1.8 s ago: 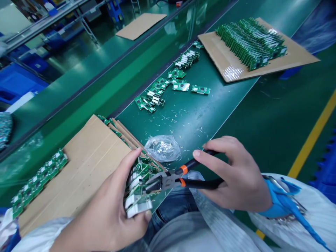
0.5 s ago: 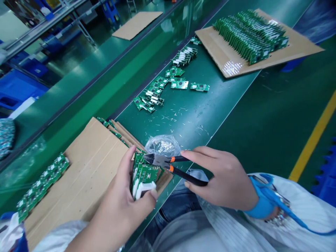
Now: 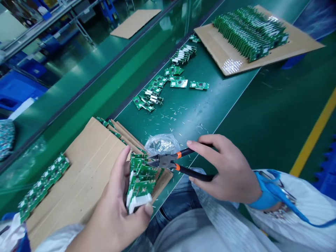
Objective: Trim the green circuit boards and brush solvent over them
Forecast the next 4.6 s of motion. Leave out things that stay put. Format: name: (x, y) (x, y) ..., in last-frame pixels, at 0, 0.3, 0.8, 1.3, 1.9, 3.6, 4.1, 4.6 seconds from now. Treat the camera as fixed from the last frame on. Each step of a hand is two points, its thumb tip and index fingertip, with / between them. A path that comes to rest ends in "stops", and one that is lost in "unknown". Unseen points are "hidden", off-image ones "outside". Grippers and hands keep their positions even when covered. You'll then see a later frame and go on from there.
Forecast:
black and orange cutting pliers: (172, 162) (169, 165) (166, 164) (166, 162) (173, 156) (169, 185) (163, 194) (160, 186)
bunch of green circuit boards: (141, 183) (141, 189) (143, 186) (143, 183) (143, 194) hidden hidden outside
left hand: (150, 189)/(125, 149) (149, 198)/(125, 152) (151, 192)/(126, 150) (154, 189)/(126, 149) (149, 205)/(130, 153) unknown
right hand: (192, 165)/(187, 143) (190, 165)/(185, 145) (189, 164)/(183, 151) (189, 176)/(178, 151) (197, 159)/(190, 134) (177, 140)/(175, 136) (191, 170)/(155, 163) (175, 147)/(151, 149)

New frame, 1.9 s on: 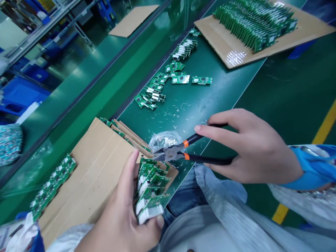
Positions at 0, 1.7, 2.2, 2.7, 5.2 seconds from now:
black and orange cutting pliers: (178, 152) (177, 181) (171, 190) (168, 183) (153, 184)
bunch of green circuit boards: (151, 191) hidden hidden outside hidden
right hand: (203, 155)/(195, 130) (185, 135)/(181, 131) (200, 165)/(162, 159) (182, 141)/(157, 145) (172, 168)/(163, 143)

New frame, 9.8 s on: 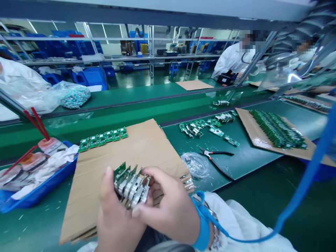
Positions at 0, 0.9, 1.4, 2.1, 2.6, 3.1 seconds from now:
bunch of green circuit boards: (131, 185) (100, 185) (97, 183) (92, 182) (97, 180) (93, 182)
small green circuit board: hidden (137, 153) (134, 132) (124, 131) stops
right hand: (133, 214)/(136, 178) (138, 151)/(131, 146) (127, 126)/(130, 127) (97, 179)/(104, 171) (94, 189)/(96, 180) (125, 150)/(129, 145)

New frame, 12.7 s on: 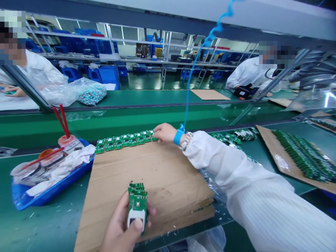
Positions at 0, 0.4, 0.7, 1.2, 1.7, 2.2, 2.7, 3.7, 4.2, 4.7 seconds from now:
bunch of green circuit boards: hidden (137, 187) (143, 181) (141, 173) (144, 178) (142, 179) (147, 171) (143, 178) (140, 181) (141, 178)
small green circuit board: hidden hidden (157, 177) (164, 151) (161, 134) (160, 134) (165, 133) stops
small green circuit board: hidden hidden hidden hidden hidden hidden (153, 167) (166, 134) hidden hidden
right hand: (150, 138)/(151, 138) (139, 215)/(143, 194) (149, 190)/(149, 184) (161, 150)/(160, 151) (158, 130)/(160, 129) (156, 132)/(158, 133) (148, 177)/(151, 175) (163, 128)/(165, 127) (152, 129)/(154, 126) (152, 133)/(152, 133)

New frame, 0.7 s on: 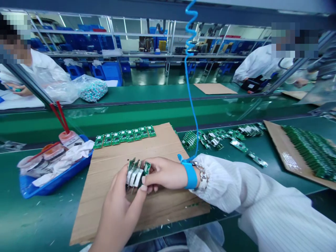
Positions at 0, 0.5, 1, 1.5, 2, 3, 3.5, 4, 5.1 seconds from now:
bunch of green circuit boards: (135, 175) (134, 168) (137, 173) (136, 174) (141, 166) (138, 173) (134, 175) (135, 172) (124, 173)
small green circuit board: (146, 172) (159, 146) (159, 130) (158, 129) (161, 128) stops
small green circuit board: hidden hidden hidden hidden (147, 163) (165, 129) hidden hidden hidden
left hand: (144, 182)/(135, 164) (140, 169)/(134, 162) (142, 173)/(134, 162) (139, 173)/(130, 163) (146, 172)/(138, 159) (140, 172)/(135, 165) (136, 173)/(132, 165) (138, 172)/(134, 163) (124, 176)/(118, 167)
right hand: (140, 184)/(141, 179) (157, 146)/(156, 147) (156, 126)/(159, 125) (154, 128)/(156, 129) (140, 171)/(144, 170) (162, 124)/(163, 123) (151, 125)/(153, 122) (149, 129)/(149, 129) (168, 124)/(169, 125)

